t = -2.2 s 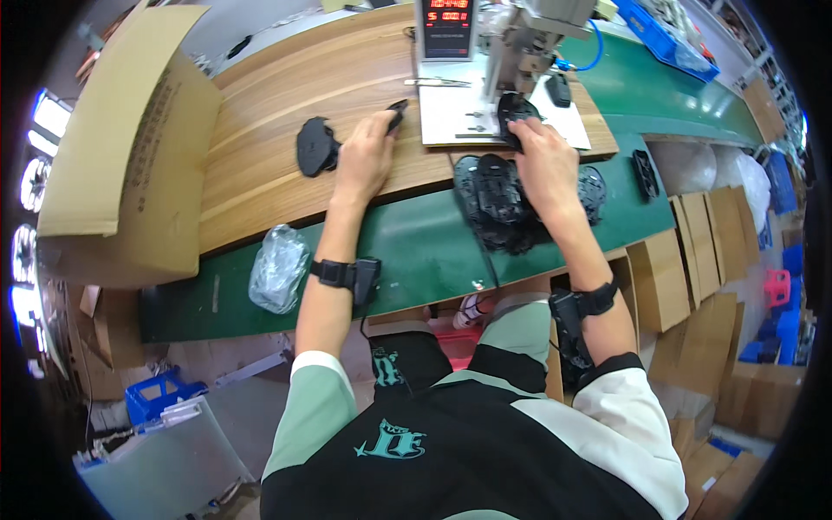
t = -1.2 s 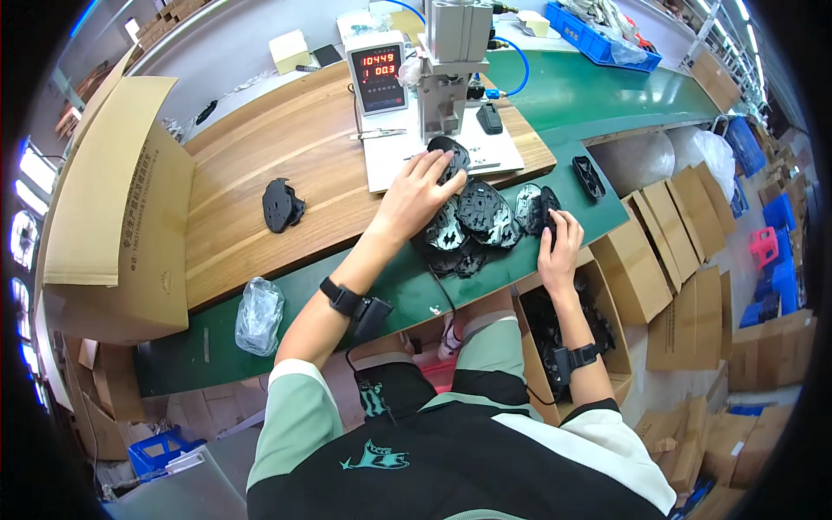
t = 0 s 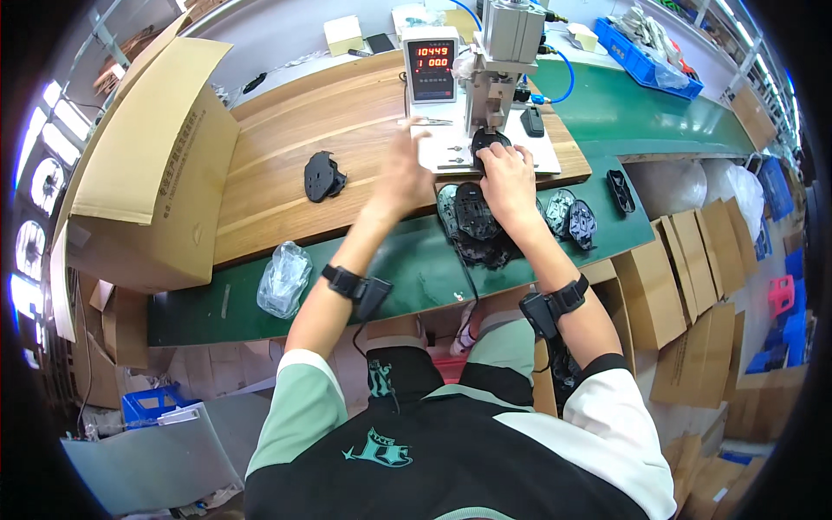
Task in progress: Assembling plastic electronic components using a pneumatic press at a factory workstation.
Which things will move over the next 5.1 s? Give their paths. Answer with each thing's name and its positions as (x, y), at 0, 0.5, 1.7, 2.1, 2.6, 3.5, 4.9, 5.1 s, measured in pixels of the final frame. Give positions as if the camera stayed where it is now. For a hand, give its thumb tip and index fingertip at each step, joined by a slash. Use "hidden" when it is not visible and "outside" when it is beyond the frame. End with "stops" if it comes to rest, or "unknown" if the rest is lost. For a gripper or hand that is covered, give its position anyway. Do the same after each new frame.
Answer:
black plastic mouse base plate: (490, 148) (488, 148) (487, 146) (563, 203) (561, 210) (569, 208) (569, 208) hidden
black plastic mouse base plate: (320, 175) (310, 158) (367, 168) (490, 151) (493, 147) (499, 160) (495, 147) (538, 169)
black plastic mouse base plate: (337, 182) (337, 182) (337, 182) (337, 182) (337, 182) (337, 182) (354, 197) (355, 197)
left hand: (419, 166)/(422, 129) (330, 160)/(296, 144) (374, 176)/(367, 160) (478, 179)/(501, 165) (489, 172)/(504, 153) (380, 163)/(373, 136) (347, 172)/(349, 167) (347, 174)/(350, 169)
right hand: (488, 172)/(481, 155) (490, 169)/(483, 158) (501, 165)/(493, 152) (570, 221)/(565, 198) (553, 222)/(559, 195) (510, 183)/(497, 161) (514, 167)/(497, 144) (549, 189)/(541, 162)

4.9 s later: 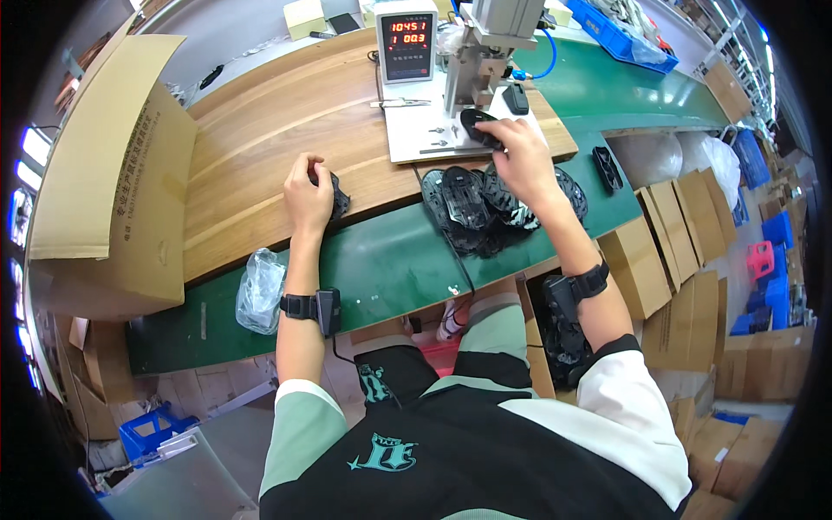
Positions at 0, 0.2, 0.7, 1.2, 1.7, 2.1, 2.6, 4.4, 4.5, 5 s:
black plastic mouse base plate: (481, 129) (529, 152) (549, 188) stops
black plastic mouse base plate: (333, 195) (334, 195) (342, 175) (353, 191) (470, 135) (456, 134) (458, 142) (483, 129) (483, 128) (539, 102)
left hand: (318, 165)/(320, 160) (318, 167)/(321, 162) (323, 174)/(331, 157) (312, 171)/(320, 158) (327, 177)/(339, 171) (320, 175)/(332, 170) (332, 171)/(342, 165) (327, 176)/(335, 172) stops
right hand: (502, 149)/(483, 126) (541, 172)/(533, 144) (445, 203)/(438, 167) (414, 193)/(400, 183) (499, 158)/(491, 140) (490, 157)/(480, 139) (496, 155)/(488, 137) (487, 157)/(482, 140) (489, 157)/(485, 139) (542, 85)/(554, 82)

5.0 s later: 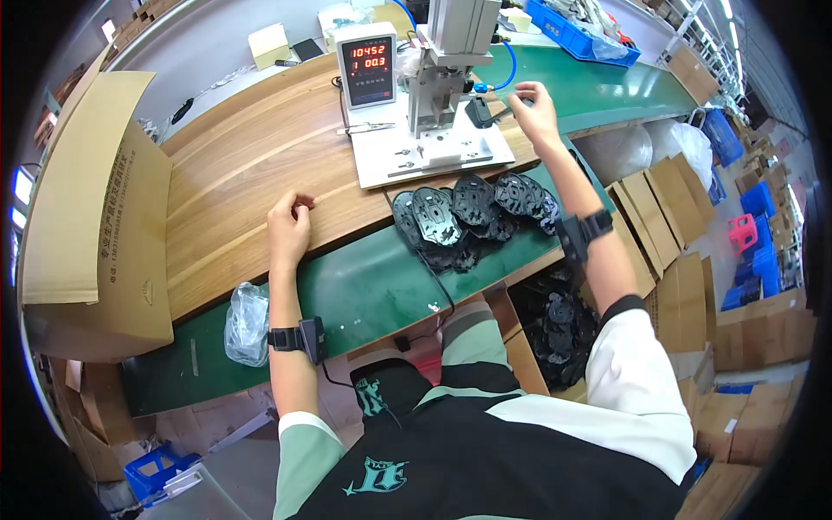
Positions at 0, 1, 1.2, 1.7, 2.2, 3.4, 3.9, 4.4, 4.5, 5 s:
black plastic mouse base plate: (519, 195) (519, 195) (519, 195) (519, 195) (519, 195) (519, 195) (536, 166) (482, 109) (485, 105) (479, 98)
black plastic mouse base plate: (502, 113) (481, 97) (468, 102) (470, 99) (468, 102) hidden hidden hidden hidden hidden
right hand: (505, 95)/(517, 91) (466, 115)/(488, 83) (456, 120)/(479, 87) (457, 115)/(480, 86) (456, 117)/(480, 87) (540, 234)/(562, 207) (518, 163)/(531, 162) (467, 59)/(484, 77) (467, 59)/(483, 74) (466, 101)/(489, 81)

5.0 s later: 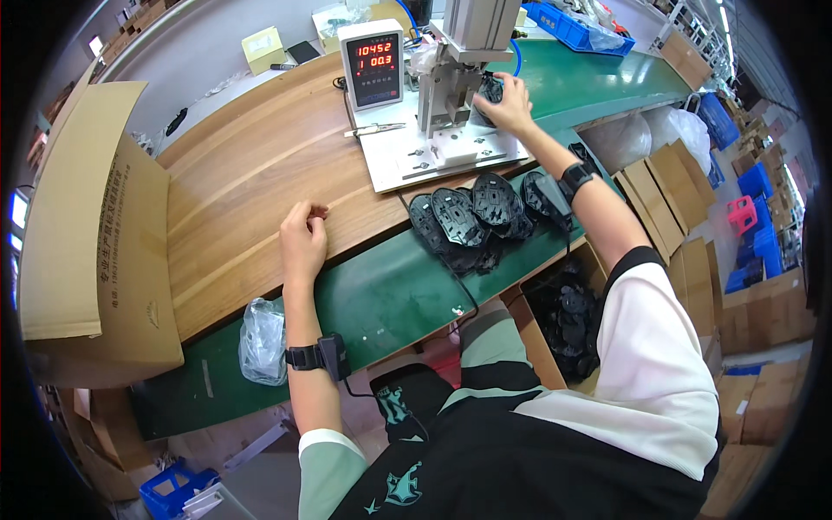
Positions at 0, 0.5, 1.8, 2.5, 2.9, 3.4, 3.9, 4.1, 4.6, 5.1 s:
black plastic mouse base plate: hidden hidden (536, 193) (529, 191) (524, 118) (493, 102) (484, 95) (477, 96) stops
black plastic mouse base plate: (489, 94) (487, 96) (626, 302) hidden hidden hidden hidden hidden hidden hidden
right hand: (475, 97)/(496, 76) (474, 112)/(493, 85) (614, 300)/(629, 294) (549, 218)/(548, 196) (522, 102)/(535, 110) (472, 66)/(499, 73) (470, 112)/(485, 74) (469, 110)/(493, 80) stops

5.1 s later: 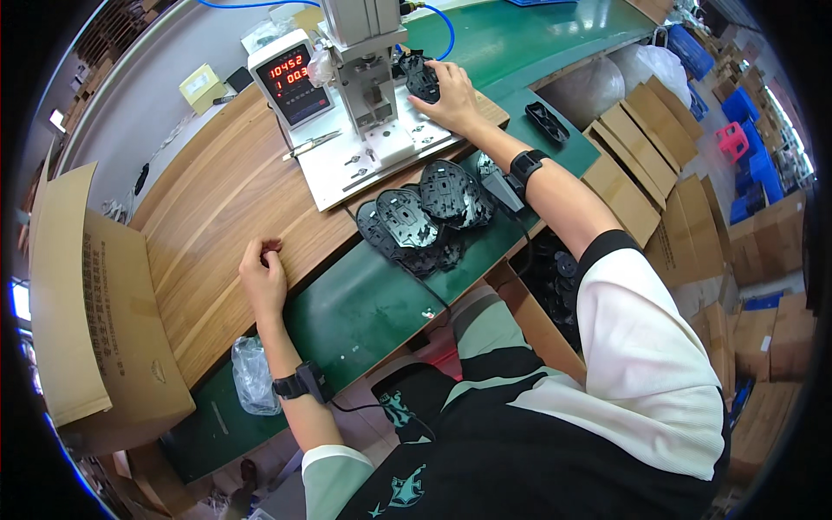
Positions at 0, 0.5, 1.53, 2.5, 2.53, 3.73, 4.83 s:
black plastic mouse base plate: (525, 180) (525, 180) (517, 180) (424, 78) (424, 77) (419, 81) hidden
black plastic mouse base plate: (421, 78) (518, 72) hidden hidden hidden hidden hidden
right hand: (409, 98)/(427, 61) (504, 96)/(525, 66) (538, 187)/(508, 157) (413, 91)/(434, 50) (413, 93)/(432, 54) (412, 98)/(426, 65) (538, 200)/(522, 191)

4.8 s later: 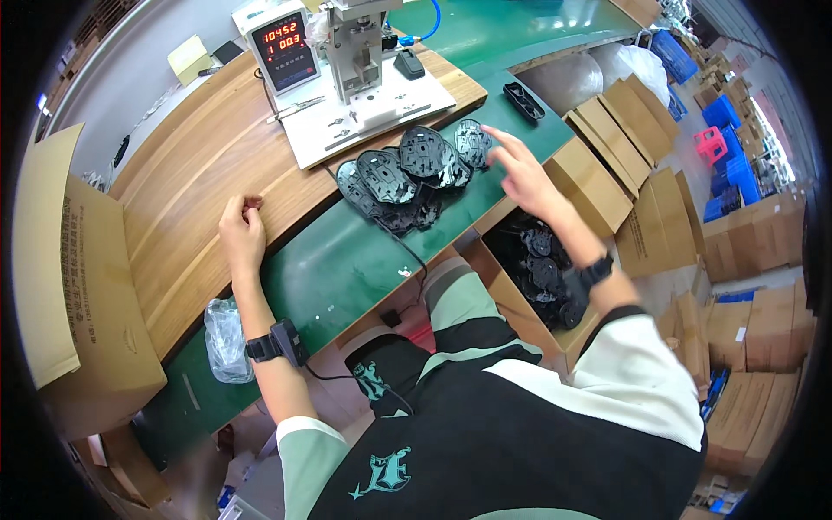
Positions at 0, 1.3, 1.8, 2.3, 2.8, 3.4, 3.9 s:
black plastic mouse base plate: (472, 143) (414, 59) (408, 54) (411, 56) (411, 53) (560, 250) hidden
right hand: (512, 174)/(497, 162) (394, 53)/(424, 42) (397, 73)/(416, 40) (399, 73)/(417, 44) (400, 69)/(419, 43) (551, 251)/(565, 247) (452, 150)/(402, 142)

